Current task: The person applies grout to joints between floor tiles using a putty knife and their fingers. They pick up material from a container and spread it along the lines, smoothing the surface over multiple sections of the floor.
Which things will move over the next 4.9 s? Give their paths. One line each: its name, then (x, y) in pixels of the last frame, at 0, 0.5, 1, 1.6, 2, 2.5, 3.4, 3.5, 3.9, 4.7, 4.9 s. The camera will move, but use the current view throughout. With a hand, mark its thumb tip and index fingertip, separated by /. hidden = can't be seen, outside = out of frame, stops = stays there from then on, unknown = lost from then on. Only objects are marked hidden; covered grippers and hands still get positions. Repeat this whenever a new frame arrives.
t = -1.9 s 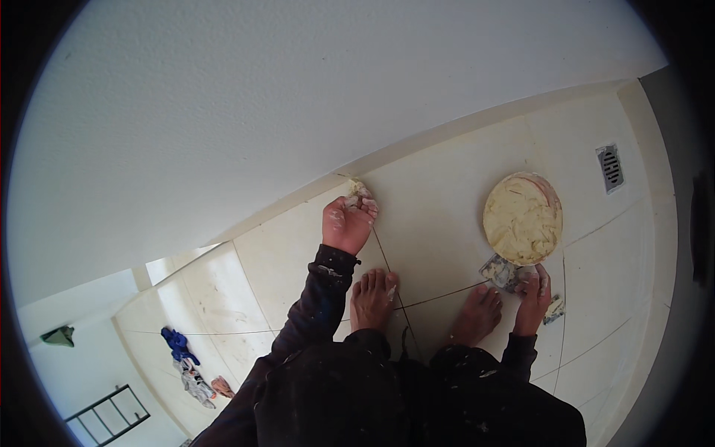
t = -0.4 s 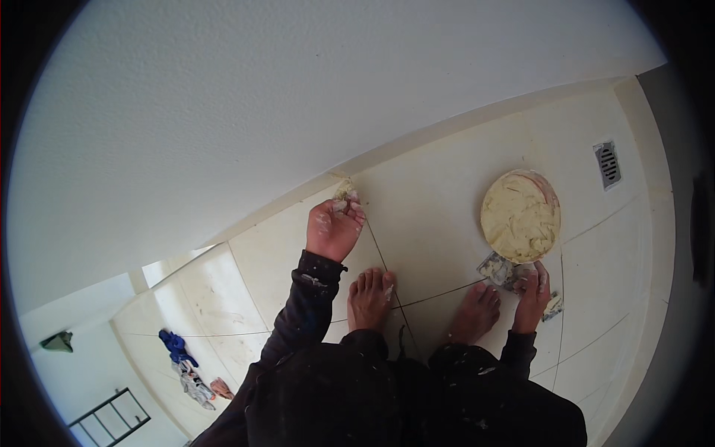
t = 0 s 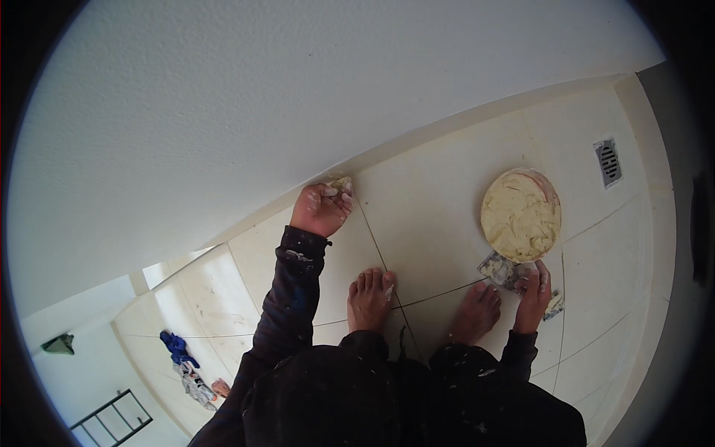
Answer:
small grout-covered rag: (340, 188) (330, 195) (355, 197) (312, 201) (241, 237) (241, 243) (231, 247) (236, 246) (270, 224) (275, 221) (262, 240)
left hand: (330, 191)/(332, 185) (322, 206)/(329, 192) (356, 217)/(358, 197) (306, 225)/(313, 208) (242, 256)/(241, 243) (255, 242)/(245, 234) (243, 246)/(232, 244) (246, 245)/(236, 243) (286, 227)/(275, 221) (284, 229)/(277, 221) (278, 242)/(269, 235)

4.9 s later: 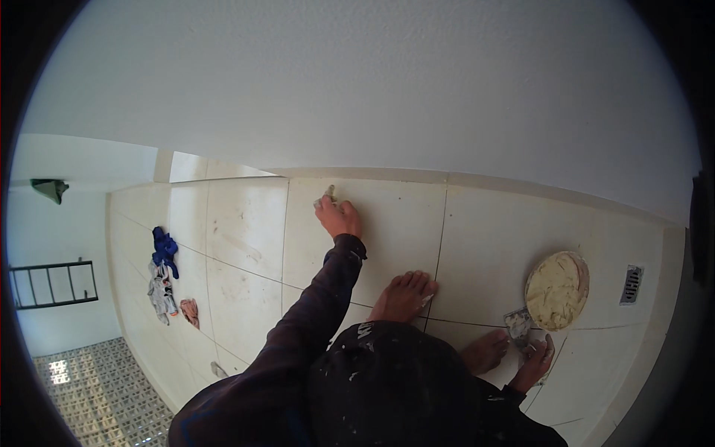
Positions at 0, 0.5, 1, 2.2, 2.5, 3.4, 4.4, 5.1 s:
small grout-covered rag: (327, 194) (318, 184) (315, 236) (279, 323) (279, 326) (285, 324) (294, 313) (359, 231)
wide putty knife: (520, 329) (520, 331) (503, 318) (402, 195) (397, 199) (381, 198) (346, 198) (471, 285)
left hand: (342, 204)/(336, 193) (323, 194)/(320, 185) (325, 232)/(320, 233) (284, 326)/(281, 317) (284, 329)/(281, 321) (290, 328)/(287, 319) (298, 316)/(296, 308) (364, 250)/(366, 231)
right hand: (544, 341)/(546, 334) (524, 350)/(539, 343) (513, 352)/(520, 337) (447, 207)/(437, 192) (438, 209)/(429, 193) (421, 207)/(416, 189) (386, 209)/(379, 193) (495, 312)/(501, 292)

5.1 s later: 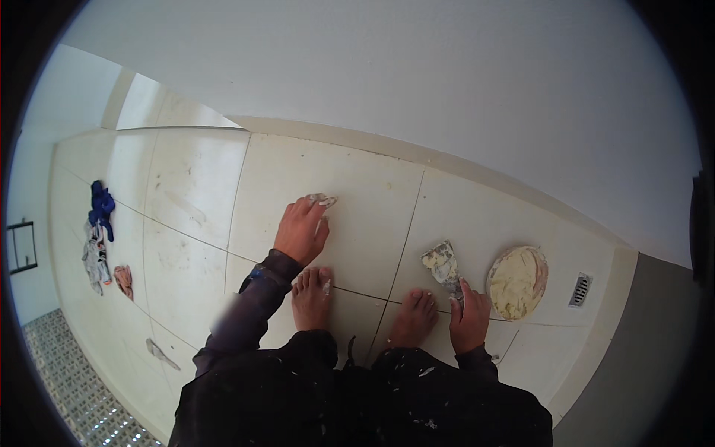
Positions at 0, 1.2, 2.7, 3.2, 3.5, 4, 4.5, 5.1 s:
small grout-covered rag: (322, 201) (390, 213) (308, 161) (257, 139) (313, 149) (332, 156) (274, 142) (382, 163)
round tub of cream grout: (517, 283) (520, 286) (490, 243) stops
left hand: (324, 223)/(329, 202) (381, 236)/(386, 216) (323, 175)/(311, 163) (278, 151)/(267, 142) (336, 164)/(320, 152) (358, 170)/(343, 151) (298, 153)/(283, 146) (404, 188)/(387, 170)
right hand: (455, 300)/(463, 280) (504, 319)/(502, 312) (494, 281)/(489, 276) stops

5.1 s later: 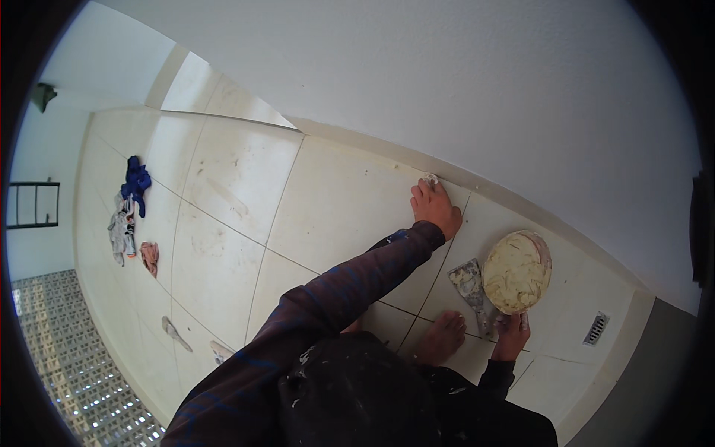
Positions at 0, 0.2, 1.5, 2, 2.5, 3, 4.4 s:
small grout-covered rag: (429, 181) (424, 180) (473, 203) (451, 197) (426, 190) (400, 183) hidden
left hand: (447, 209)/(433, 189) (441, 205)/(431, 184) (479, 204)/(448, 186) (437, 213)/(458, 196) (378, 173)/(400, 168) (397, 205)/(405, 186) (471, 277)/(477, 271)
right hand: (517, 310)/(513, 304) (517, 310)/(513, 304) (516, 310)/(511, 306) (515, 310)/(511, 306) (514, 311)/(510, 307) (518, 316)/(525, 307) (492, 289)/(496, 281)

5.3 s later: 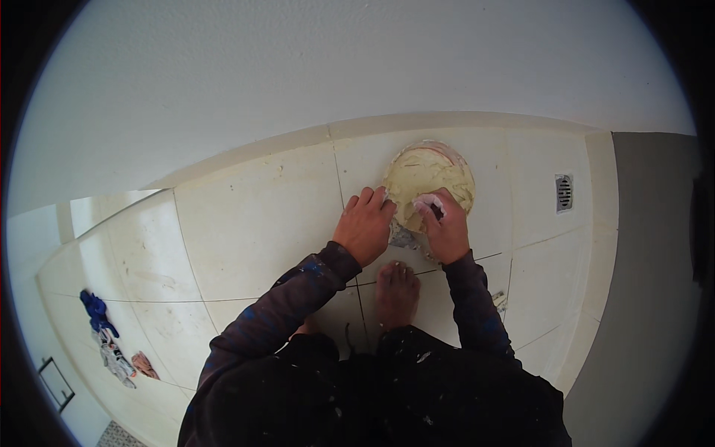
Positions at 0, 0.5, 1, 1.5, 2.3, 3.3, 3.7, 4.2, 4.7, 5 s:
small grout-covered rag: hidden (369, 196) (297, 158) (340, 152) (312, 156) (175, 205) (184, 189) (196, 189) (207, 177) (187, 188)
left hand: (382, 225)/(389, 209) (364, 210)/(365, 194) (316, 163)/(308, 155) (360, 163)/(343, 153) (328, 166)/(312, 156) (189, 213)/(180, 202) (202, 196)/(194, 186) (205, 191)/(198, 186) (211, 182)/(205, 178) (193, 190)/(189, 185)
right hand: (420, 205)/(420, 202) (502, 223)/(503, 210) (475, 242)/(476, 230) (474, 242)/(474, 232) (466, 239)/(465, 228) (472, 236)/(483, 221) (397, 244)/(413, 221) (386, 255)/(397, 235) (371, 251)/(380, 233) (371, 247)/(378, 232)

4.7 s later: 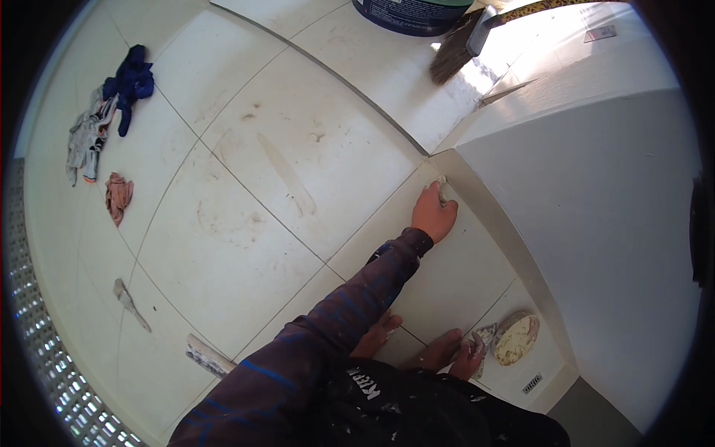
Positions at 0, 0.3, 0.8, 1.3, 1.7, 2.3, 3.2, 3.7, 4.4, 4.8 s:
small grout-covered rag: (441, 188) (423, 172) (431, 168) (438, 156) (417, 161) (442, 168) (420, 164) (434, 165) (430, 188) (266, 251)
left hand: (446, 199)/(432, 180) (434, 187)/(422, 168) (442, 185)/(431, 162) (448, 186)/(441, 157) (426, 188)/(421, 163) (448, 200)/(443, 166) (434, 187)/(425, 162) (444, 179)/(435, 158) (432, 206)/(427, 181) (277, 265)/(268, 244)
right hand: (463, 342)/(469, 334) (462, 339)/(469, 332) (462, 338)/(469, 331) (461, 339)/(469, 333) (461, 339)/(469, 333) (462, 339)/(469, 332) (462, 339)/(469, 332) (463, 338)/(469, 332) (495, 357)/(487, 352) (479, 332)/(472, 329)

